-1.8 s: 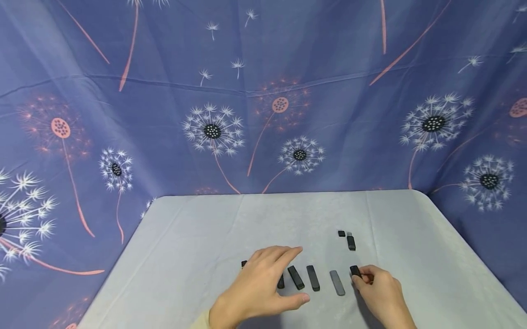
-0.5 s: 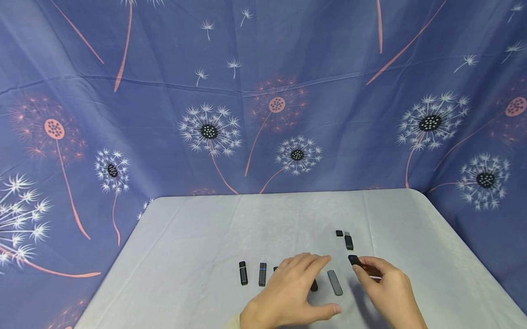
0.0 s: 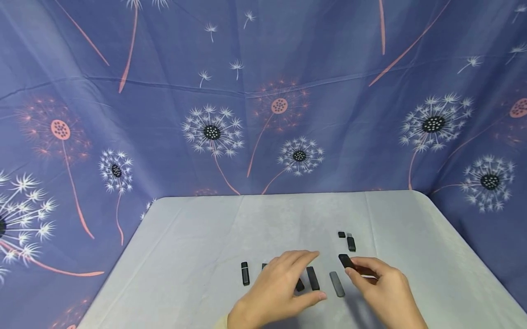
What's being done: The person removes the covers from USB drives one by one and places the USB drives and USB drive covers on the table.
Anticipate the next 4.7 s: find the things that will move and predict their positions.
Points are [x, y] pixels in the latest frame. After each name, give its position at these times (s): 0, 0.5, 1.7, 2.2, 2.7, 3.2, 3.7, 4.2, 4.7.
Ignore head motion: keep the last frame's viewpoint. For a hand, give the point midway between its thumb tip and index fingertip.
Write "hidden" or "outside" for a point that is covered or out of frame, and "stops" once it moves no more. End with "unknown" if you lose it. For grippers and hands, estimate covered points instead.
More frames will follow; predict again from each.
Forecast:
black USB drive: [352, 267] [330, 268] [307, 287] [307, 290] [307, 294] [306, 297] [307, 291] stops
black USB drive cap: [343, 259] [321, 260] [294, 282] [293, 286] stops
left hand: [329, 276] [312, 272] [301, 285] [301, 289] [301, 295] [302, 298] [300, 295] stops
right hand: [354, 268] [331, 269] [304, 289] [302, 294] stops

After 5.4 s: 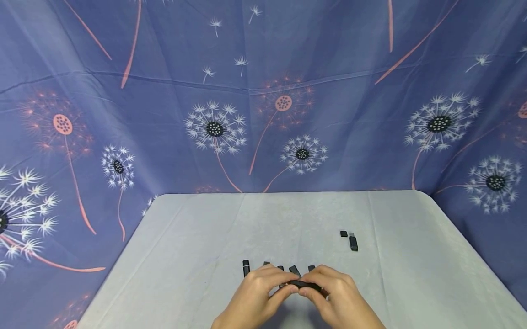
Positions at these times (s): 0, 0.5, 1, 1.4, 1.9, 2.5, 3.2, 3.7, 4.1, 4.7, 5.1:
black USB drive: [310, 286] [311, 286] [310, 286] [311, 286] [311, 290] [311, 291] [310, 293] [309, 299] [311, 301] [351, 274] [342, 273]
black USB drive cap: [293, 282] [294, 283] [294, 283] [294, 283] [293, 287] [292, 288] [291, 291] [288, 297] [290, 298] [241, 270] [247, 269]
left hand: [306, 289] [306, 290] [306, 290] [306, 290] [304, 294] [302, 296] [301, 299] [298, 304] [299, 305] [254, 278] [257, 274]
right hand: [302, 292] [302, 292] [303, 291] [302, 291] [303, 297] [303, 298] [300, 303] [301, 306] [302, 307] [348, 282] [344, 280]

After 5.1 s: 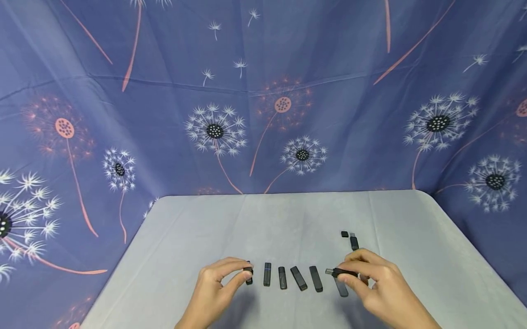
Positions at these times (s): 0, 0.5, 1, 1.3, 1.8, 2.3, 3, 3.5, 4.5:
black USB drive: [343, 272] [354, 262] [360, 261] [364, 254] [367, 248] [366, 240] [363, 229] [357, 226] [352, 221]
black USB drive cap: [248, 270] [259, 270] [265, 265] [271, 262] [276, 258] [280, 253] [282, 238] [290, 230] [298, 219]
left hand: [258, 275] [267, 271] [270, 268] [275, 264] [280, 258] [284, 254] [288, 239] [294, 232] [305, 219]
right hand: [344, 279] [359, 268] [366, 264] [374, 260] [378, 252] [377, 243] [372, 230] [364, 226] [359, 220]

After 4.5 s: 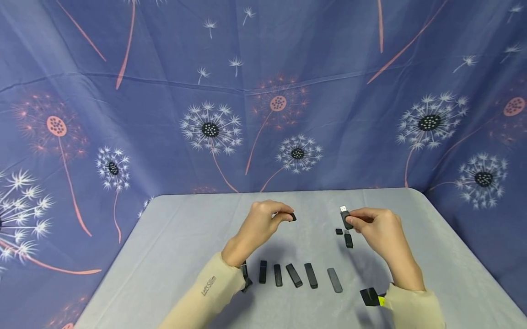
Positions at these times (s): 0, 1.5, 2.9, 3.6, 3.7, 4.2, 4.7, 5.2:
black USB drive: [347, 218] [349, 223] [344, 228] [341, 232] [340, 233] [337, 237] stops
black USB drive cap: [293, 217] [297, 216] [311, 221] [318, 225] [318, 226] [321, 230] stops
left hand: [300, 216] [305, 215] [319, 220] [327, 224] [327, 225] [329, 228] stops
right hand: [353, 218] [356, 224] [352, 229] [350, 234] [349, 235] [345, 240] stops

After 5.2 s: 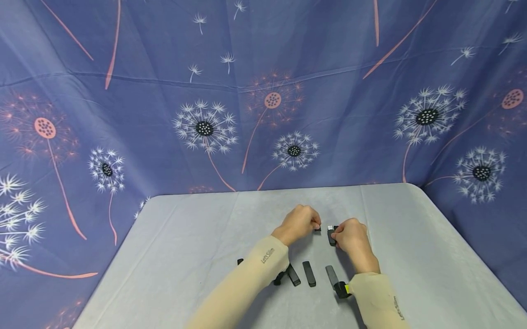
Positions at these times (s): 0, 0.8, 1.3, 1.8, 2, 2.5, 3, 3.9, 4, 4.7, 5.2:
left hand: [326, 228] [329, 230] [331, 229] [331, 228] [331, 228] [330, 225] [323, 226] [299, 259] [295, 260] [278, 268] [274, 277]
right hand: [339, 239] [340, 240] [340, 239] [341, 239] [341, 239] [343, 238] [345, 230] [321, 259] [320, 260] [338, 259] [348, 269]

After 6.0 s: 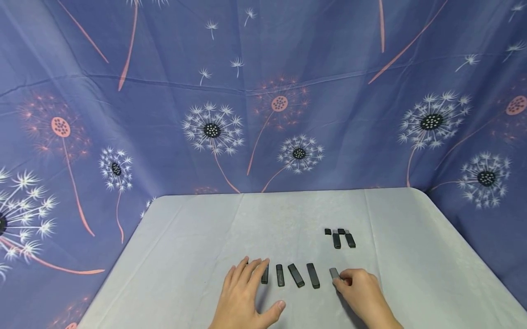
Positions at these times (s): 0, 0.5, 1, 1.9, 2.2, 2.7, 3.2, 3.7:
gray USB drive: [336, 277] [334, 276] [333, 275] [332, 267] [331, 264] [321, 261] [309, 266] [303, 271]
left hand: [280, 283] [284, 284] [284, 285] [277, 274] [276, 271] [280, 265] [289, 266] [299, 272]
right hand: [343, 286] [342, 287] [340, 288] [340, 276] [338, 272] [328, 269] [315, 275] [309, 279]

